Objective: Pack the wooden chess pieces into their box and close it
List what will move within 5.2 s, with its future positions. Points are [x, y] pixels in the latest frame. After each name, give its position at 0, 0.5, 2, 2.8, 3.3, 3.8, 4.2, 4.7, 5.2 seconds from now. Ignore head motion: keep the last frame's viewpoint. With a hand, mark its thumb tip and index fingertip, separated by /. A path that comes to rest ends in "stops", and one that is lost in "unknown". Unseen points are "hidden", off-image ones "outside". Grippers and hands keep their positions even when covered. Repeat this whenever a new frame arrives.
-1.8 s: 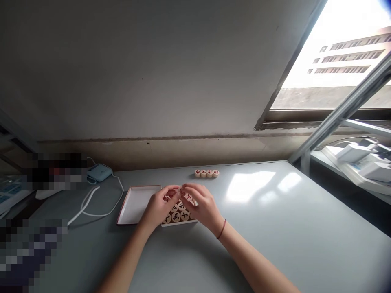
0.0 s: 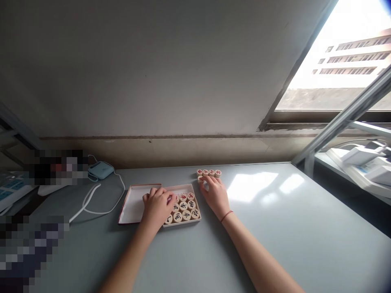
round wooden chess piece, red character: hidden hidden [180, 191] [210, 179] stops
round wooden chess piece, red character: hidden hidden hidden hidden hidden [183, 191] [205, 177] [216, 182] [216, 182]
left hand: [173, 195]/[173, 199] [176, 197]/[174, 200] [177, 192]/[176, 194] [179, 193]/[181, 192] [181, 195]/[180, 197] [182, 191]/[181, 193] [184, 194]/[183, 192] [181, 197]/[181, 199] [184, 193]/[184, 191]
right hand: [204, 183]/[201, 181] [203, 183]/[200, 175] [185, 197]/[184, 189] [211, 183]/[210, 182] [204, 181]/[204, 181] [190, 198]/[184, 191] [205, 184]/[204, 178] [216, 180]/[218, 175] [186, 199]/[180, 194]

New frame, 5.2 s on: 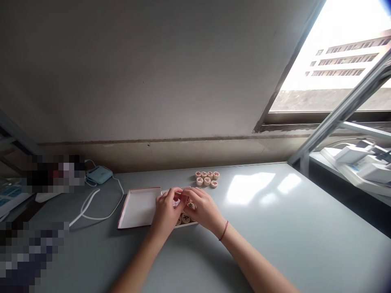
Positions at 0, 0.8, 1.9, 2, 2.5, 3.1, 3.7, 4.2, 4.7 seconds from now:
round wooden chess piece, red character: [182, 196] [217, 179] stops
round wooden chess piece, red character: hidden hidden hidden hidden [192, 193] [219, 177] [221, 183] hidden hidden
round wooden chess piece, red character: hidden hidden hidden hidden hidden [172, 187] [183, 194] [223, 180] [220, 181]
left hand: [183, 196]/[183, 194] [177, 196]/[179, 190] [178, 197]/[180, 198] [180, 198]/[182, 201] [190, 198]/[190, 199] [174, 187]/[170, 184] [185, 199]/[186, 192] [185, 199]/[187, 194] [183, 199]/[187, 199]
right hand: [185, 202]/[179, 197] [218, 185]/[215, 182] [216, 185]/[213, 177] [216, 183]/[214, 174] [197, 193]/[191, 194] [219, 179]/[218, 172] [186, 197]/[187, 197] [224, 179]/[223, 180] [222, 184]/[221, 182]

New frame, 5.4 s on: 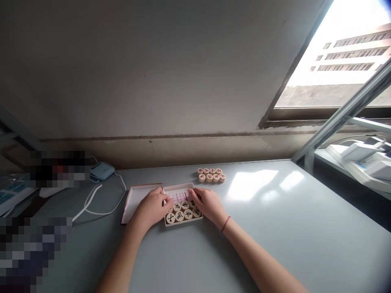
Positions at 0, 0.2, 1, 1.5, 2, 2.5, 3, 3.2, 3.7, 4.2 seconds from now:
round wooden chess piece, black character: hidden hidden [180, 201] [203, 186] [202, 187] [203, 186] hidden hidden hidden hidden
round wooden chess piece, black character: hidden hidden hidden hidden hidden [181, 195] [184, 195] [185, 195] [188, 196] [199, 181]
left hand: [172, 199]/[169, 209] [173, 202]/[170, 208] [185, 200]/[177, 198] [173, 200]/[174, 206] [168, 206]/[170, 208] [180, 193]/[175, 196] [176, 197]/[179, 199] [185, 206]/[182, 202] [186, 227]/[186, 204] [186, 227]/[185, 203]
right hand: [190, 190]/[197, 202] [191, 189]/[199, 202] [184, 204]/[179, 200] [207, 189]/[205, 188] [201, 187]/[200, 188] [183, 201]/[178, 197] [200, 188]/[192, 187] [192, 192]/[182, 192] [193, 193]/[185, 197] [199, 183]/[193, 180]

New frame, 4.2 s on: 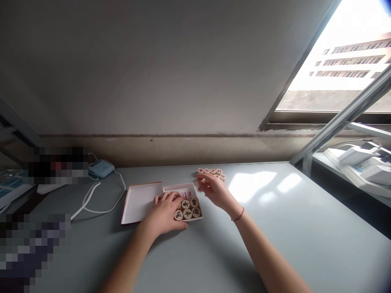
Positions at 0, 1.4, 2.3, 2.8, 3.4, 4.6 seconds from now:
round wooden chess piece, black character: hidden hidden hidden [175, 192] [216, 185] hidden
round wooden chess piece, black character: hidden hidden hidden hidden [174, 183] [213, 185]
left hand: [186, 226]/[186, 203] [184, 224]/[185, 201] [176, 197]/[176, 205] [177, 194]/[177, 194] [176, 187]/[175, 180] [182, 195]/[187, 186]
right hand: [201, 183]/[195, 180] [207, 189]/[205, 186] [192, 193]/[195, 204] [193, 192]/[190, 190] [219, 189]/[214, 186] [216, 189]/[214, 186]

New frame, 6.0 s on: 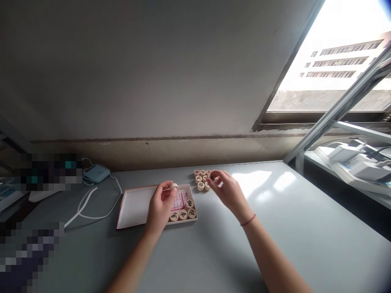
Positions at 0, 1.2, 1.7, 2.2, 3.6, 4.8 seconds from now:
round wooden chess piece, black character: [210, 178] [216, 190] [215, 188] hidden hidden hidden
round wooden chess piece, black character: [174, 188] [219, 185] [217, 185] stops
round wooden chess piece, black character: hidden hidden hidden hidden [229, 174] [222, 190]
round wooden chess piece, black character: hidden hidden hidden hidden [184, 195] [227, 184]
left hand: [175, 189]/[173, 186] [185, 203]/[190, 196] [182, 201]/[188, 196] [185, 201]/[188, 199] [185, 196]/[187, 190] [191, 205]/[193, 198]
right hand: [209, 180]/[210, 179] [222, 189]/[221, 189] [218, 191]/[217, 188] [207, 186]/[208, 186] [227, 177]/[226, 173] [227, 187]/[228, 184]

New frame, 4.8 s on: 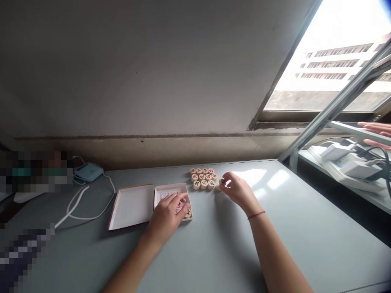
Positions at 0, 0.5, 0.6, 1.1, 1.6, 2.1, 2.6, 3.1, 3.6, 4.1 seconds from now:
round wooden chess piece, black character: hidden hidden hidden hidden hidden [177, 198] [201, 192] [200, 194] [199, 196] hidden
round wooden chess piece, black character: hidden hidden hidden hidden hidden hidden [167, 190] [182, 198] [206, 192] [199, 194]
left hand: [186, 204]/[189, 197] [185, 203]/[189, 197] [184, 203]/[187, 197] [159, 209]/[159, 223] [159, 220]/[158, 222] [177, 196]/[179, 193] [174, 194]/[172, 184] [182, 203]/[184, 194] [186, 222]/[185, 202] [184, 222]/[186, 207]
right hand: [223, 185]/[224, 182] [221, 187]/[220, 184] [221, 187]/[221, 184] [181, 198]/[185, 210] [183, 196]/[187, 208] [178, 204]/[173, 195] [202, 196]/[198, 191] [185, 201]/[188, 202] [209, 197]/[207, 199] [203, 198]/[201, 195]

